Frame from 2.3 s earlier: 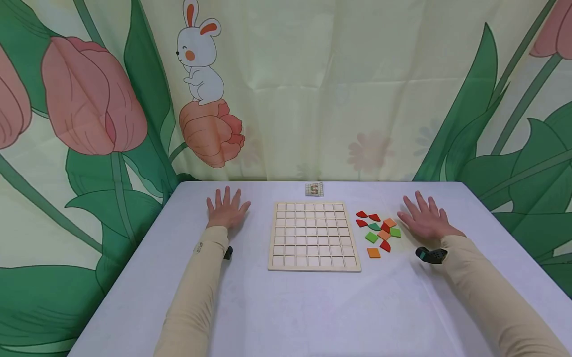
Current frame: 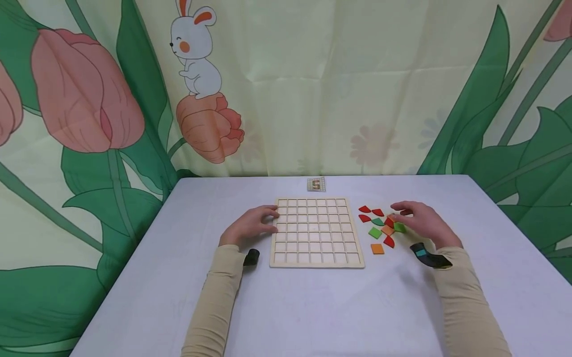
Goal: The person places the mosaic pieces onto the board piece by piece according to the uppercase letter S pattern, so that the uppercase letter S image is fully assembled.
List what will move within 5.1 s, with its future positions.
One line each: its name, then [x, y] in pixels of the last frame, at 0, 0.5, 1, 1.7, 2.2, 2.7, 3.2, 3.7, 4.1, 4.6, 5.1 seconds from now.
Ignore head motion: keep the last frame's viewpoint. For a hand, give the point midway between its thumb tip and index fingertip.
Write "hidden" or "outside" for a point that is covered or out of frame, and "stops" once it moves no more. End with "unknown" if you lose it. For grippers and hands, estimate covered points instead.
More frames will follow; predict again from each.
red quarter-circle tile: [377, 212] [377, 212] [376, 215] [376, 209] [377, 208] [370, 204] [331, 208] [322, 209] stops
right hand: [394, 214] [379, 215] [380, 216] [376, 210] [379, 211] [371, 206] [333, 209] [325, 209] stops

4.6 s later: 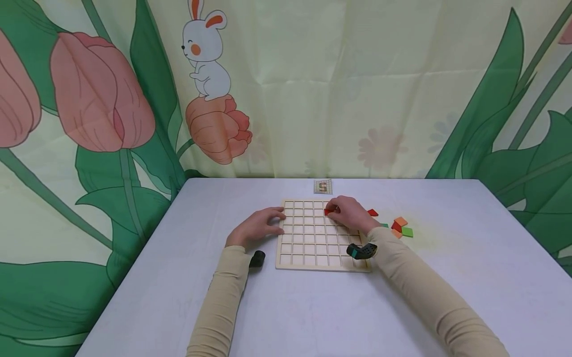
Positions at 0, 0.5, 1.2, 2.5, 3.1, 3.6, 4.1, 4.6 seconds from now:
orange square tile: [400, 221] [400, 221] hidden [399, 220] [393, 216] [397, 212] [393, 215] [364, 209]
right hand: [331, 214] [331, 214] [359, 208] [401, 221] [395, 217] [396, 215] [393, 215] [363, 209]

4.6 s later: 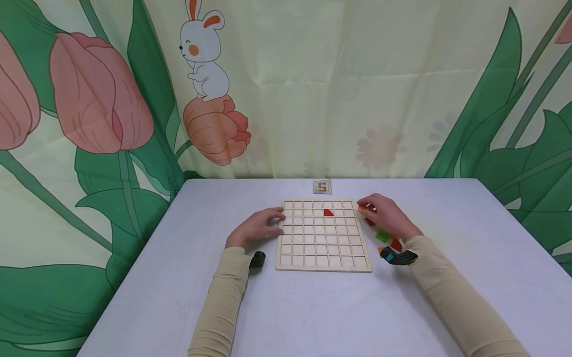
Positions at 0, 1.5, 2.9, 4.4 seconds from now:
orange square tile: [363, 208] [318, 213] stops
right hand: [362, 209] [321, 212] [377, 209] [371, 207]

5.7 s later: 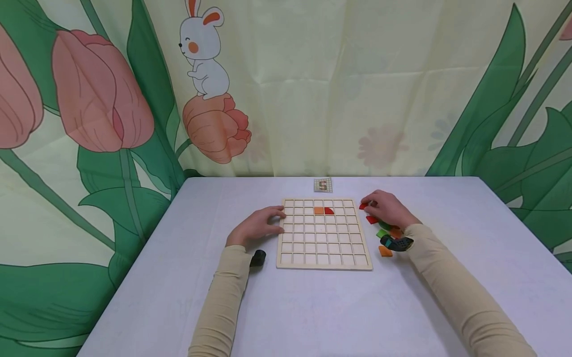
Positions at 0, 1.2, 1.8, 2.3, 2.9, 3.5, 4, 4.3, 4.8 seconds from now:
red quarter-circle tile: [364, 205] [310, 210] stops
right hand: [367, 206] [312, 212] [311, 212] [311, 213] [350, 211] [408, 228] [406, 230] [407, 232] [410, 228]

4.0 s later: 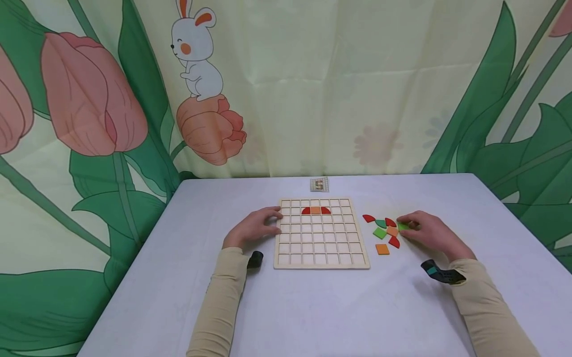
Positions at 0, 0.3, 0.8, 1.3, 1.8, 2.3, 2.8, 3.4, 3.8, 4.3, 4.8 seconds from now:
light green square tile: [403, 226] [403, 226] [406, 224] [397, 219] [367, 215] [351, 216] [325, 219] [309, 218] stops
right hand: [403, 228] [404, 229] [406, 225] [397, 220] [369, 216] [353, 217] [326, 220] [310, 220] stops

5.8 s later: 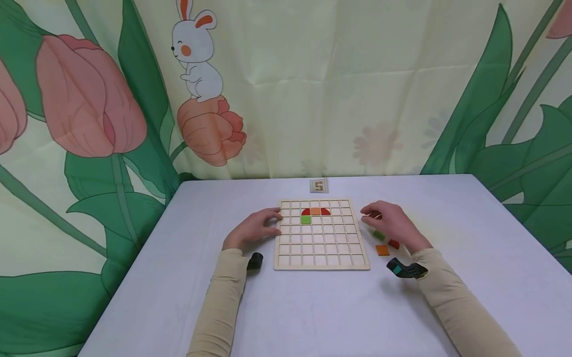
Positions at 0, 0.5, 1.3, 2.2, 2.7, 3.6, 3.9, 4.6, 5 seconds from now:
right hand: [366, 217] [390, 217] [385, 224] [383, 225] [382, 226] [381, 217] [381, 223] stops

